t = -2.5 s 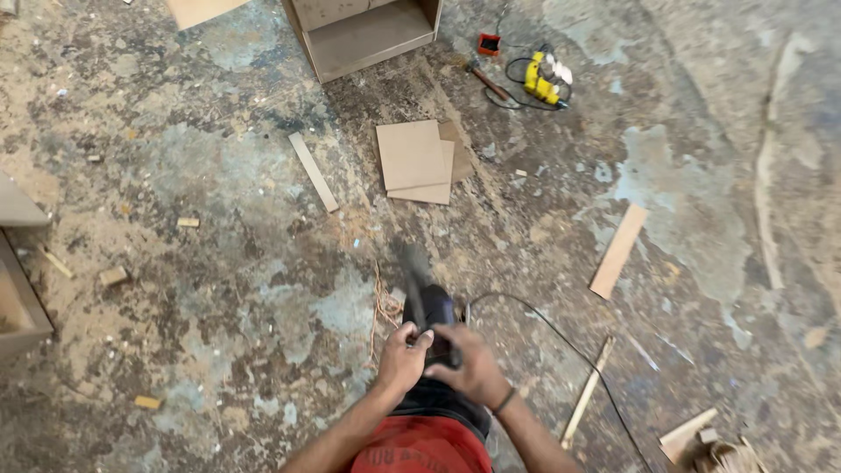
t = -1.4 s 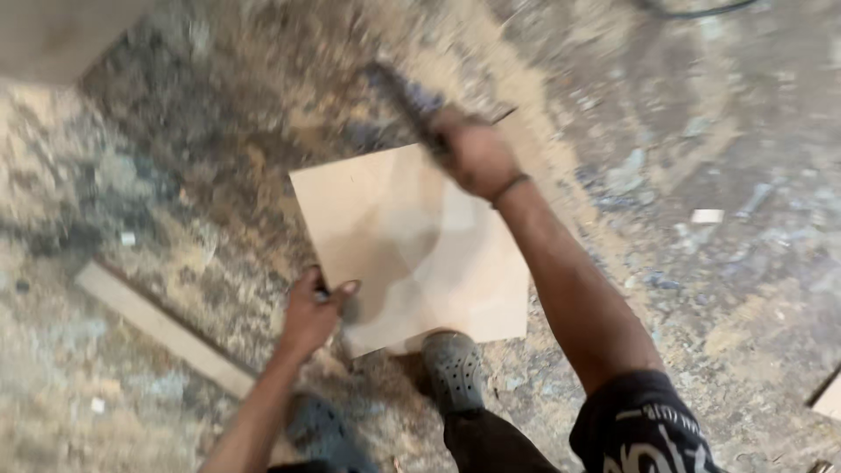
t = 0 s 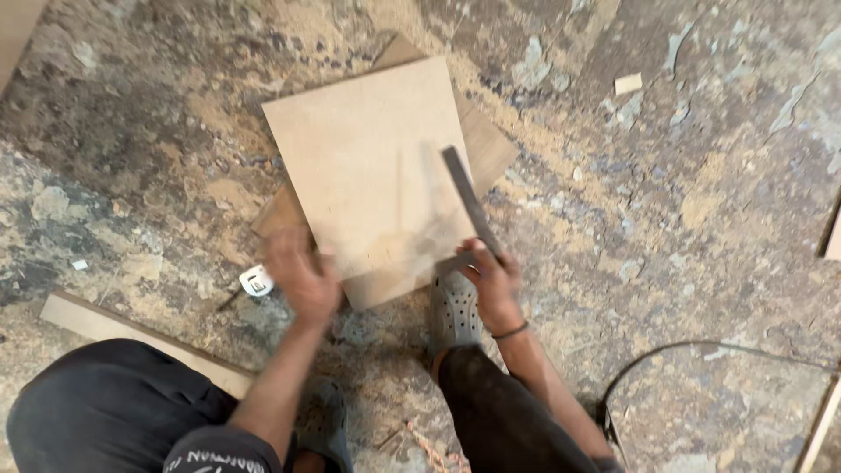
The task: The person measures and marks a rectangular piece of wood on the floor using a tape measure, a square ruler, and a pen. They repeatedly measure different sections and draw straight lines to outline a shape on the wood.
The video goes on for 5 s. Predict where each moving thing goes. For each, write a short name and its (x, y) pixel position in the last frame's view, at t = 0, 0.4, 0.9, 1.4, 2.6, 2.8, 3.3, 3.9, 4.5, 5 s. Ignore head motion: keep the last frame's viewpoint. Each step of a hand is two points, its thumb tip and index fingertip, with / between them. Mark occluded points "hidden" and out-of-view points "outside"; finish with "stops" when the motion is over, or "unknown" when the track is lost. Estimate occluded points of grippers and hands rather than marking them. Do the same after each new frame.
light rectangular wooden board: (371, 168) (371, 168) (371, 168) (371, 168) (371, 168) (371, 168) (377, 141) (376, 142) (372, 142) (366, 144)
metal L-shaped try square: (473, 217) (412, 222) (429, 207) (444, 204) (537, 222) stops
white and blue tape measure: (256, 280) (256, 280) (256, 280) (256, 280) (403, 280) (353, 259) (310, 247) (307, 244) (306, 241) (329, 257)
purple pen: hidden (518, 214) (503, 209) (494, 227) (416, 242) (439, 227) (495, 192) (491, 191) (487, 195) (497, 169)
left hand: (334, 238)/(302, 213) (415, 266)/(415, 245) (403, 264)/(416, 240) (426, 249)/(432, 229) (437, 277)/(407, 223) (375, 243)/(355, 220) (314, 239)/(320, 231) (306, 236)/(316, 236) (310, 237)/(317, 235) (337, 251)/(343, 251)
right hand: (477, 242)/(468, 241) (472, 229)/(488, 205) (461, 229)/(486, 193) (458, 220)/(484, 193) (407, 266)/(400, 258) (450, 225)/(445, 229) (465, 191)/(472, 185) (458, 190)/(465, 184) (450, 196)/(464, 181) (460, 176)/(473, 154)

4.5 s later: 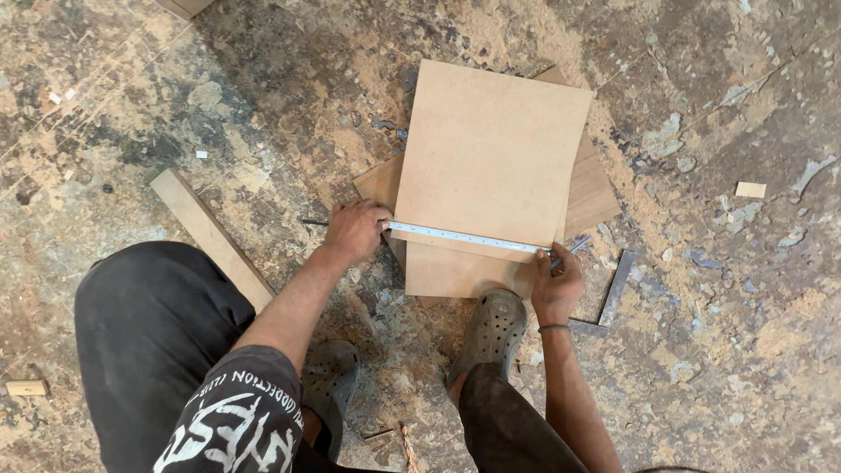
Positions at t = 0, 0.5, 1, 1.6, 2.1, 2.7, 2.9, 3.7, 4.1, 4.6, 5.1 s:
light rectangular wooden board: (491, 160) (481, 160) (481, 160) (490, 157) (490, 150) (491, 152) (490, 152) (488, 165) (483, 176) (477, 187) (474, 185)
white and blue tape measure: (378, 225) (391, 247) (393, 248) (379, 202) (384, 195) (379, 194) (379, 194) (411, 156) (434, 97) (372, 180) (374, 190)
purple pen: (573, 251) (590, 230) (591, 229) (561, 245) (559, 246) (556, 248) (556, 248) (566, 282) (544, 256) (570, 235) (605, 180)
left hand: (389, 223)/(394, 223) (405, 246)/(409, 247) (403, 246)/(407, 248) (372, 207)/(385, 205) (370, 201)/(382, 196) (373, 202)/(374, 207) (371, 202)/(374, 206) (419, 158)/(418, 153) (469, 124)/(462, 48) (405, 188)/(376, 159) (399, 197)/(370, 184)
right hand: (536, 237)/(554, 229) (551, 223)/(571, 208) (549, 228)/(571, 212) (509, 242)/(536, 239) (508, 245)/(535, 243) (508, 244)/(535, 243) (507, 245)/(534, 242) (524, 258)/(552, 246) (502, 258)/(538, 233) (524, 233)/(556, 218) (568, 177)/(585, 170)

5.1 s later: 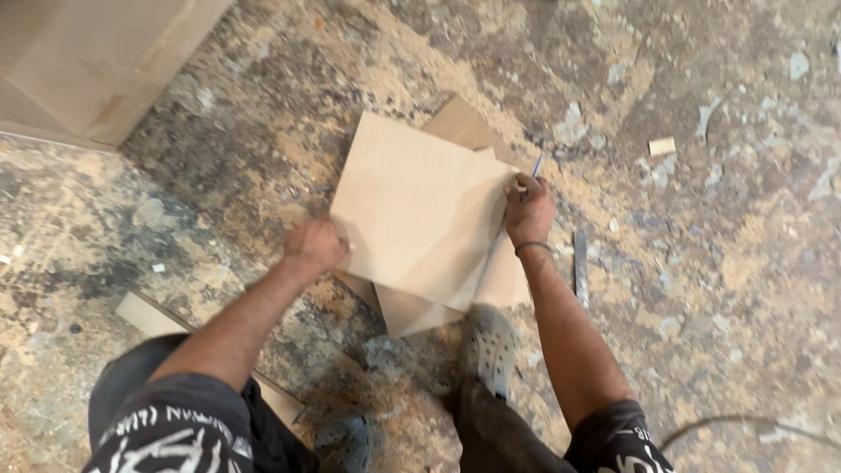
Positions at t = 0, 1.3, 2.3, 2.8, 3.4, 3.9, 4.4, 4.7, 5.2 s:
light rectangular wooden board: (423, 210) (420, 219) (431, 215) (426, 219) (429, 218) (423, 227) (425, 242) (423, 239) (427, 234)
white and blue tape measure: (335, 243) (370, 290) (376, 304) (375, 303) (377, 301) (372, 305) (378, 324) (377, 324) (377, 313)
purple pen: (535, 171) hidden (526, 178) (523, 178) (523, 174) (522, 179) (527, 185) (515, 171) (494, 146)
left hand: (358, 242)/(328, 238) (380, 275)/(367, 279) (377, 295)/(384, 294) (376, 296)/(381, 296) (375, 297)/(383, 292) (373, 296)/(378, 291) (380, 312)/(382, 314) (375, 312)/(379, 308) (377, 305)/(379, 314)
right hand: (503, 178)/(515, 168) (511, 176)/(500, 175) (499, 186)/(506, 180) (496, 185)/(506, 182) (499, 187)/(507, 182) (499, 186)/(503, 180) (505, 199)/(510, 192) (502, 192)/(507, 185) (486, 169)/(494, 162)

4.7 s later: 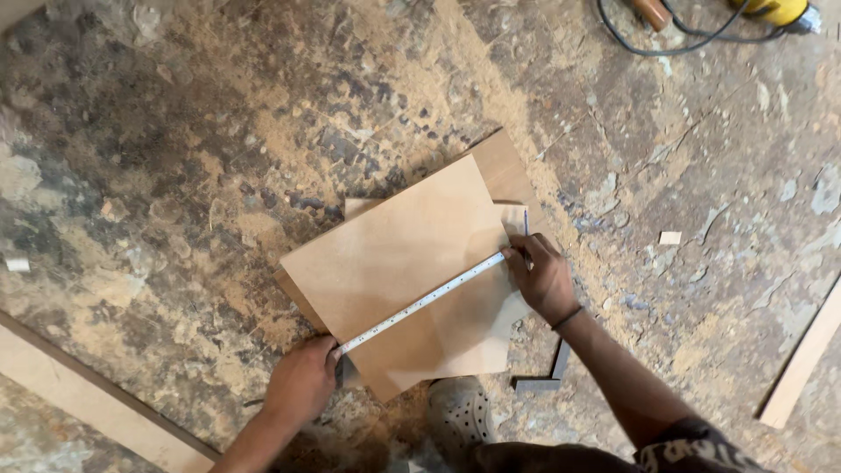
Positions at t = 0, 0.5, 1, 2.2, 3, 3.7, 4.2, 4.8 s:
light rectangular wooden board: (405, 273) (411, 268) (415, 252) (402, 275) (406, 263) stops
metal L-shaped try square: (559, 365) (559, 365) (559, 365) (559, 365) (559, 365) (562, 346) (447, 313) (457, 310)
white and blue tape measure: (330, 355) (331, 347) (335, 330) (231, 347) (372, 233) (262, 380) stops
purple pen: (527, 230) (512, 195) (487, 140) (590, 232) (515, 282) (575, 350) (503, 291) (516, 280)
left hand: (335, 351)/(338, 343) (339, 343)/(337, 349) (339, 333)/(344, 324) (258, 324)/(224, 296) (389, 232)/(361, 181) (435, 370)/(431, 371) (432, 367)/(431, 346) (435, 370)/(439, 343)
right hand: (508, 249)/(514, 242) (497, 220)/(505, 210) (461, 162)/(477, 163) (561, 245)/(561, 240) (460, 311)/(495, 263) (546, 357)/(557, 353) (480, 312)/(483, 299) (497, 300)/(497, 278)

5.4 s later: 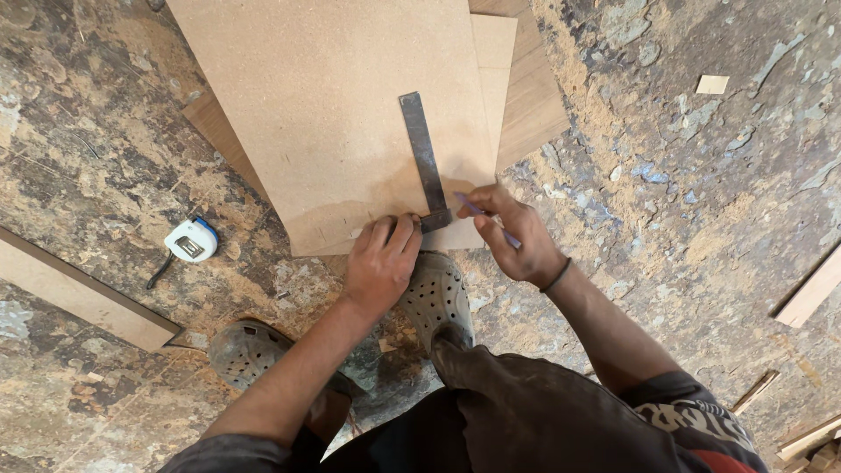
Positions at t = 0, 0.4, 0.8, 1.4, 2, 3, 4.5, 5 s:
light rectangular wooden board: (344, 95) (344, 95) (344, 95) (344, 95) (357, 67) (370, 81) stops
metal L-shaped try square: (426, 163) (426, 164) (428, 161) (431, 159) (327, 174) (347, 155) (347, 148) (348, 147)
purple pen: (488, 221) (482, 239) (472, 198) (486, 146) (422, 51) (435, 47) (389, 207) (395, 181)
left hand: (405, 248)/(413, 219) (404, 242)/(412, 219) (403, 246)/(412, 225) (406, 243)/(413, 218) (309, 261)/(318, 228) (329, 240)/(328, 210) (331, 236)/(330, 217) (333, 237)/(330, 225)
right hand: (484, 219)/(474, 206) (470, 230)/(464, 229) (471, 196)/(462, 190) (467, 146)/(466, 130) (394, 79)/(403, 39) (412, 76)/(417, 42) (383, 208)/(370, 197) (387, 179)/(379, 176)

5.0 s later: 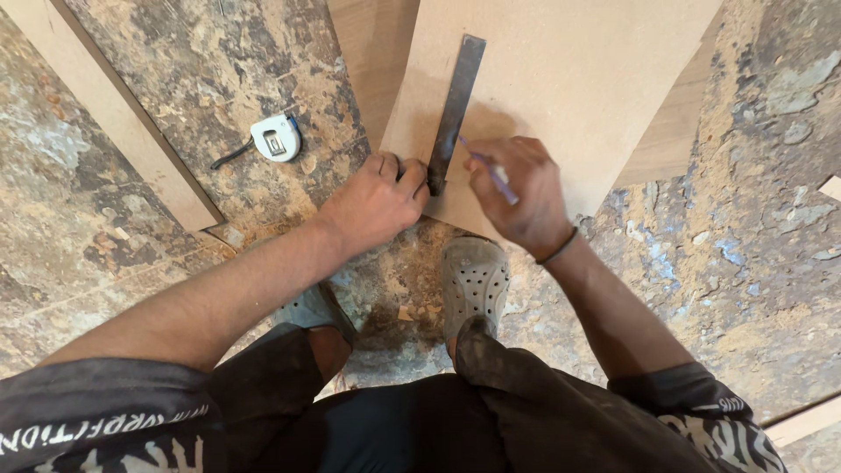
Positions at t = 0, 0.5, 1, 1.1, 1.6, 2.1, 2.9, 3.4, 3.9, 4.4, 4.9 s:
light rectangular wooden board: (541, 79) (541, 79) (541, 79) (541, 79) (541, 79) (534, 49) (467, 86) stops
metal L-shaped try square: (453, 118) (452, 117) (589, 208) (635, 223) (658, 227) stops
white and blue tape measure: (276, 138) (276, 138) (276, 138) (276, 138) (339, 105) (381, 81) (553, 142) (562, 120) (472, 63) (464, 73) (466, 77)
purple pen: (489, 171) (489, 196) (601, 261) (638, 274) (605, 203) (664, 160) (583, 155) (559, 153) (638, 86) (679, 92) (639, 133)
left hand: (400, 201)/(401, 188) (395, 196)/(400, 184) (478, 254)/(504, 247) (399, 204)/(437, 179) (359, 95)/(367, 21) (409, 75)/outside (567, 185)/(617, 48) (532, 214)/(593, 114) (475, 74)/(472, 57) (472, 84)/(488, 64) (479, 84)/(490, 67)
right hand: (483, 166)/(475, 159) (469, 181)/(460, 183) (582, 237)/(582, 228) (615, 246)/(625, 239) (549, 192)/(598, 164) (634, 121)/(671, 101) (554, 153)/(561, 129) (520, 188)/(539, 152) (601, 78)/(625, 74) (668, 77)/(665, 65) (608, 116)/(614, 109)

